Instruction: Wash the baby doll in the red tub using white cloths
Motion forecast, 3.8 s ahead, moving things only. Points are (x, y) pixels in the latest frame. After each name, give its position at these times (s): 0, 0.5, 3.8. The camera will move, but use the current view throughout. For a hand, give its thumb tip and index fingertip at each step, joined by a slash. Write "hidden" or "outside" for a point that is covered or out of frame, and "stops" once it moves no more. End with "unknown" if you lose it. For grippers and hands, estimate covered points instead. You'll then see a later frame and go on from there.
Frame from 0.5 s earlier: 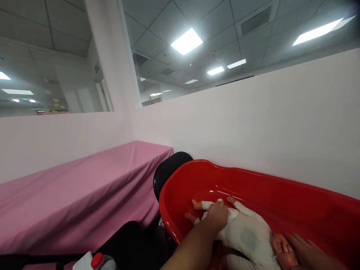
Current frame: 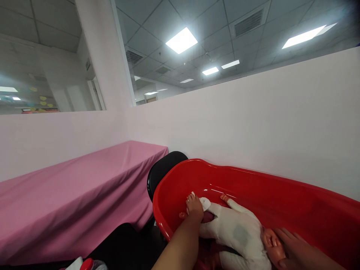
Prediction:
right hand: (281, 257)/(271, 242) (287, 258)/(274, 243) (286, 259)/(276, 236)

